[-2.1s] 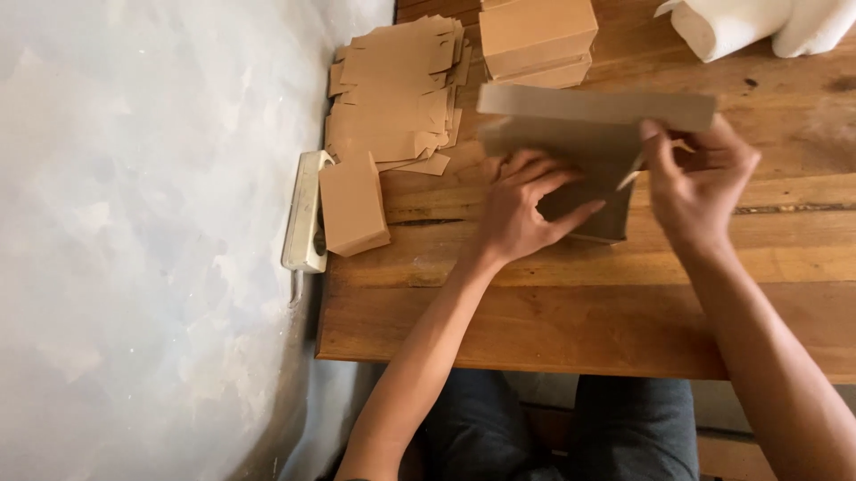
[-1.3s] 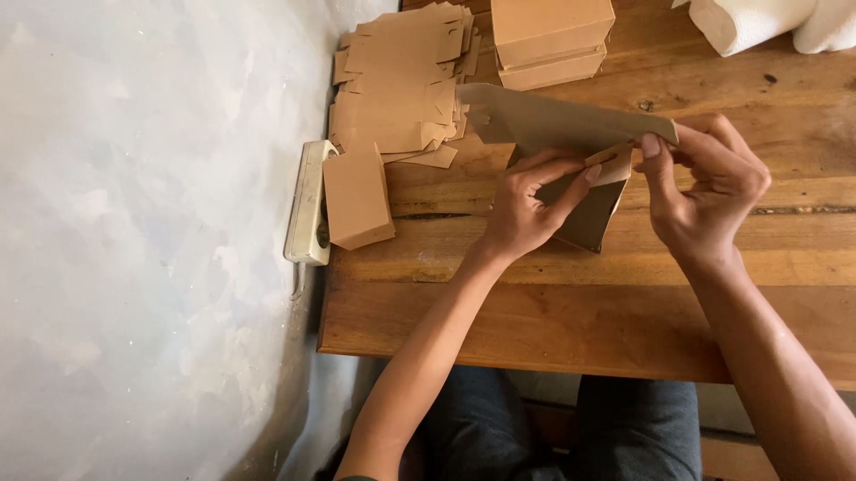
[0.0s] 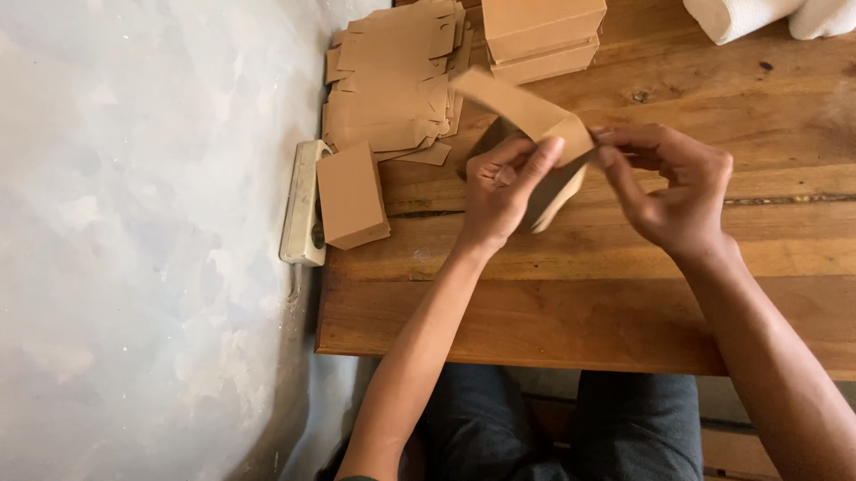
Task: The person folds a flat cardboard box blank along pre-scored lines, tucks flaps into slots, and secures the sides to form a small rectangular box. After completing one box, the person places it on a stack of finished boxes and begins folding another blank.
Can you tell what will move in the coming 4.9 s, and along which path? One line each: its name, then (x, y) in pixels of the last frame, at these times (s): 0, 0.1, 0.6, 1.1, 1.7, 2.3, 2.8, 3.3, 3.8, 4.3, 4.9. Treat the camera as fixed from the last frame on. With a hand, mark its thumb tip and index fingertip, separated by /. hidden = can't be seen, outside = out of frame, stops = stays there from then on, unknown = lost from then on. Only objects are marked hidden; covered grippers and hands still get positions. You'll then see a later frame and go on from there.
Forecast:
brown cardboard box: (535, 150) (540, 145) (529, 150) (532, 154) (530, 156) (530, 154) (523, 149) (532, 145) (537, 139) (557, 134) (618, 130)
left hand: (550, 156)/(560, 156) (547, 148)/(561, 141) (579, 172)/(582, 152) (582, 170)/(580, 157) (581, 172)/(581, 160) (582, 174)/(582, 159) (578, 162)/(575, 152) (599, 177)/(581, 160) (578, 151)/(573, 149) (589, 161)/(584, 133) (529, 148)/(530, 123)
right hand: (595, 153)/(602, 137) (615, 142)/(619, 139) (600, 150)/(606, 144) (609, 138)/(614, 140) (604, 145)/(608, 142) (599, 147)/(609, 137) (590, 158)/(599, 137) (586, 153)/(597, 139) (569, 169)/(604, 144) (627, 133)/(639, 104) (697, 106)/(709, 69)

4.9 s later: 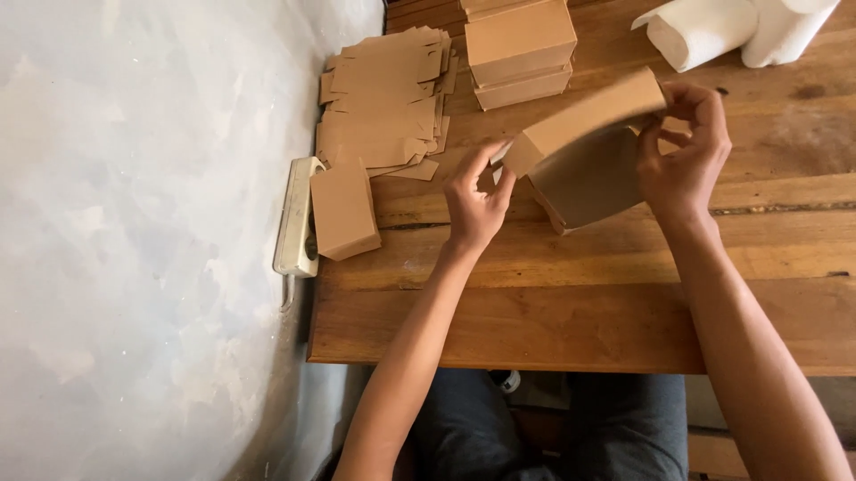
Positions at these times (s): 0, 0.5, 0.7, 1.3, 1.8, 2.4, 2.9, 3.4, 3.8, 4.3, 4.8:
brown cardboard box: (588, 147) (602, 144) (609, 133) (608, 134) (610, 137) (610, 135) (618, 135) (627, 140) (626, 153) (618, 157) (549, 166)
left hand: (509, 163)/(508, 141) (528, 167)/(535, 132) (541, 172)/(545, 139) (550, 168)/(543, 164) (545, 165)/(540, 162) (550, 166)/(548, 161) (550, 167)/(547, 158) (550, 169)/(552, 160) (557, 178)/(541, 154) (539, 172)/(533, 154) (488, 154)/(482, 147)
right hand: (657, 125)/(664, 94) (552, 176)/(562, 172) (569, 157)/(581, 157) (564, 162)/(563, 165) (566, 164)/(564, 167) (566, 166)/(560, 167) (563, 161)/(568, 165) (560, 167)/(568, 167) (559, 175)/(571, 177) (560, 170)/(562, 172) (611, 168)/(597, 177)

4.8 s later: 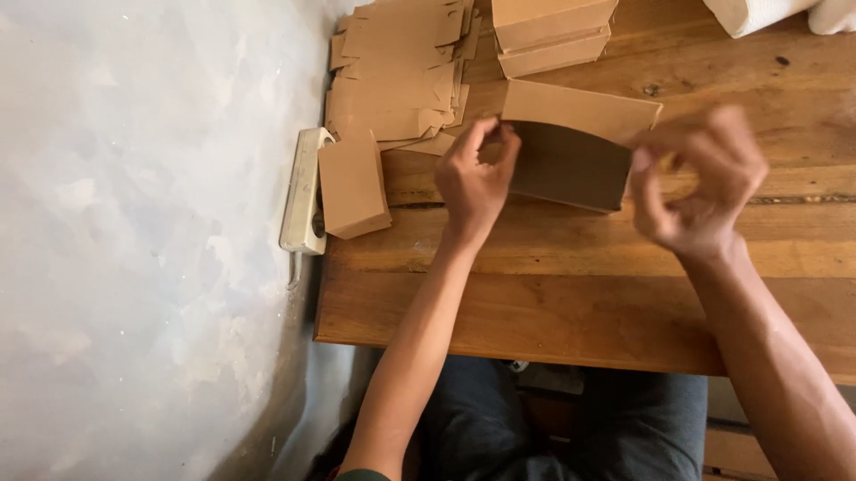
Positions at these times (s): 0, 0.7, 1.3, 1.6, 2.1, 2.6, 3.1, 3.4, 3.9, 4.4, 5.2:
brown cardboard box: (575, 144) (566, 147) (608, 99) (597, 118) (587, 126) (591, 123) (583, 136) (568, 112) outside outside outside
left hand: (508, 129)/(501, 121) (502, 128)/(495, 109) (603, 196)/(524, 96) (593, 183)/(556, 102) (589, 178)/(536, 132) (580, 155)/(546, 92) (507, 118)/(518, 113) (447, 124)/(477, 121) (463, 122)/(497, 119) (478, 119)/(514, 119) (457, 125)/(479, 116)
right hand: (649, 149)/(631, 159) (585, 157)/(607, 101) (627, 121)/(673, 59) (606, 140)/(628, 96) (627, 164)/(606, 118) (576, 188)/(586, 116) (584, 184)/(604, 129) (577, 157)/(575, 74) (568, 6)/outside (569, 13)/outside (485, 36)/(464, 40)

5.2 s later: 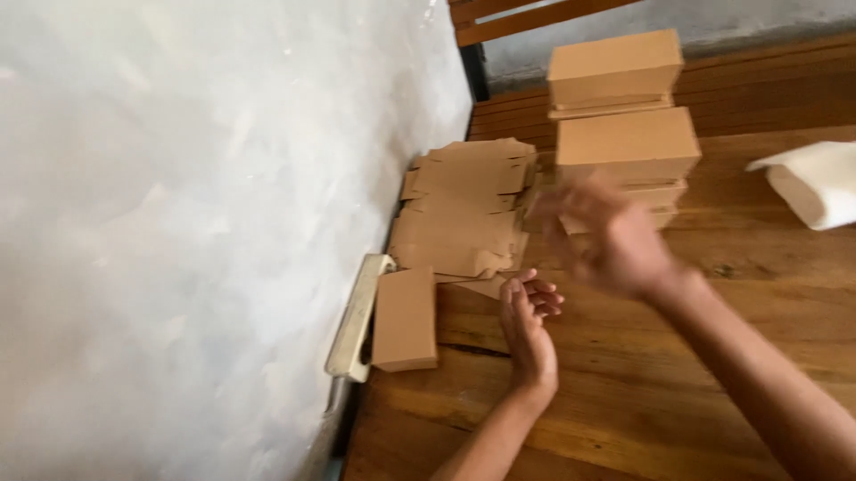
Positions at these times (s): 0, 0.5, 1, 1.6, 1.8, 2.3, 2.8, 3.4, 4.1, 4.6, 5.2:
flat cardboard box blank: (463, 208) (459, 211) (452, 181) (663, 213) (654, 352) (580, 353) (579, 365) (578, 380) (636, 341) (591, 336) (607, 358)
left hand: (516, 286)/(538, 276) (493, 285)/(523, 276) (497, 285)/(525, 275) (484, 286)/(527, 277) (506, 284)/(549, 296) (579, 423)/(629, 443) (541, 406)/(576, 415) (613, 345)/(700, 354) (682, 376)/(667, 315) (661, 386)/(666, 302) (683, 395)/(672, 313)
right hand: (551, 219)/(531, 221) (444, 281)/(442, 246) (462, 210)/(476, 207) (778, 38)/(773, 33) (759, 185)/(717, 182) (550, 302)/(520, 270) (698, 331)/(675, 321) (707, 316)/(685, 297) (756, 292)/(762, 267) (709, 305)/(698, 288) (707, 297)/(687, 277)

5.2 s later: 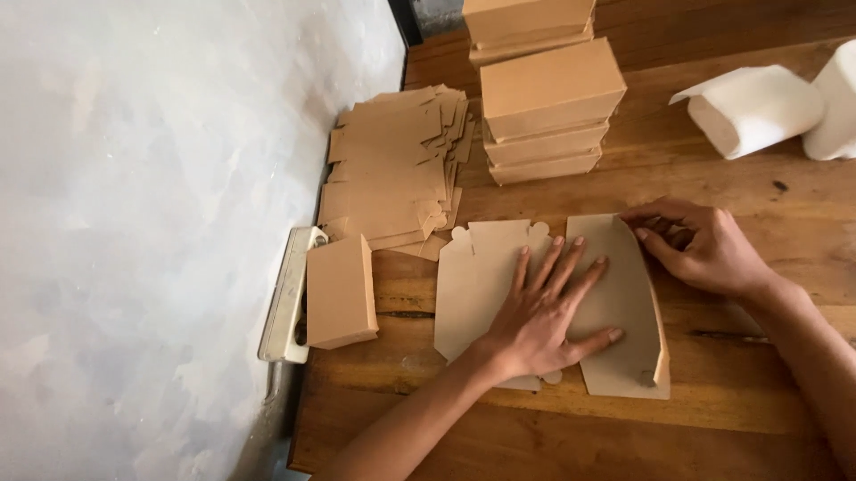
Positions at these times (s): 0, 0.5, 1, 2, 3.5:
flat cardboard box blank: (551, 305) (504, 297) stops
left hand: (617, 336)/(607, 255) (597, 311)/(577, 234) (584, 320)/(596, 254) (589, 310)/(586, 243) (580, 297)/(586, 244)
right hand: (640, 235)/(622, 217) (604, 246)/(588, 232) (615, 246)/(593, 213) (592, 328)/(594, 210) (598, 267)/(604, 209)

